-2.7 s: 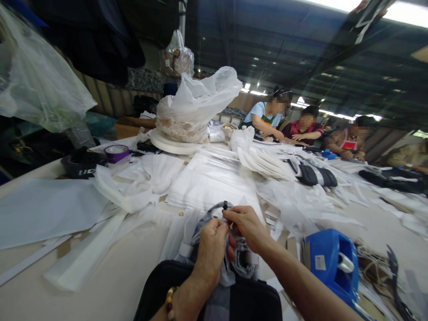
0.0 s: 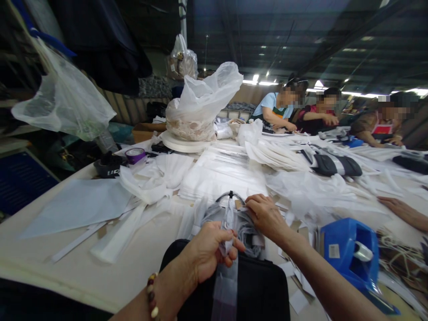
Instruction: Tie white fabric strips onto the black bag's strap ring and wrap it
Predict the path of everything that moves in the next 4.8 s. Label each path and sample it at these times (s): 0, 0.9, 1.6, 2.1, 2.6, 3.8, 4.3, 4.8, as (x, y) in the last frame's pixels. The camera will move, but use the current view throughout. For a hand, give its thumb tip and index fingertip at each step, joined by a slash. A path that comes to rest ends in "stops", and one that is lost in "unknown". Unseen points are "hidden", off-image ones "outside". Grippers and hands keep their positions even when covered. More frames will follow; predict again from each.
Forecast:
white fabric strip: (229, 225) hidden (215, 214) (213, 213) (226, 222) (233, 227) (240, 217) (240, 217)
small translucent plastic pouch: (246, 230) (239, 234) (245, 226) (238, 221) (242, 223) (251, 226) stops
right hand: (249, 207)/(245, 211) (230, 267)/(216, 262) (274, 216)/(276, 216) (222, 232)/(213, 227) (249, 240)/(246, 232) (278, 259)/(271, 253) (294, 240)/(288, 235) (291, 228)/(285, 237)

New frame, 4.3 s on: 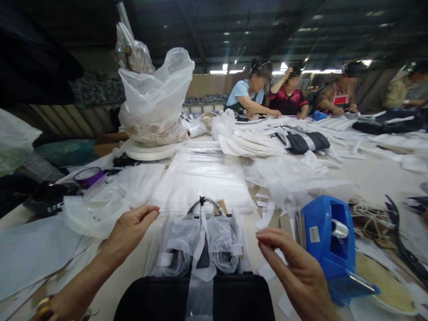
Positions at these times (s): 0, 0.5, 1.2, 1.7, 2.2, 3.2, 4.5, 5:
left hand: (159, 210)/(159, 211) (210, 207)/(224, 208) (219, 203)/(217, 212) (212, 203)/(210, 215) (206, 208)/(211, 215) (215, 212)/(213, 214) (204, 208)/(215, 215) (199, 198)/(207, 192)
right hand: (266, 248)/(259, 243) (261, 234)/(256, 247) (231, 214)/(223, 198) (231, 232)/(226, 235) (235, 239)/(222, 237) (232, 240)/(223, 242) (247, 251)/(245, 252) (390, 286)/(374, 275)

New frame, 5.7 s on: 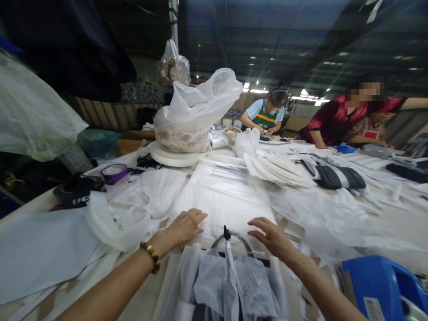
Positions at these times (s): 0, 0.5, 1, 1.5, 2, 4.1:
left hand: (198, 227)/(205, 219) (202, 231)/(200, 225) (222, 222)/(219, 214) (225, 213)/(216, 213) (232, 217)/(224, 215) (181, 212)/(181, 223)
right hand: (254, 228)/(254, 229) (239, 226)/(236, 231) (233, 220)/(244, 221) (235, 212)/(242, 219) (235, 212)/(240, 218) (280, 232)/(286, 230)

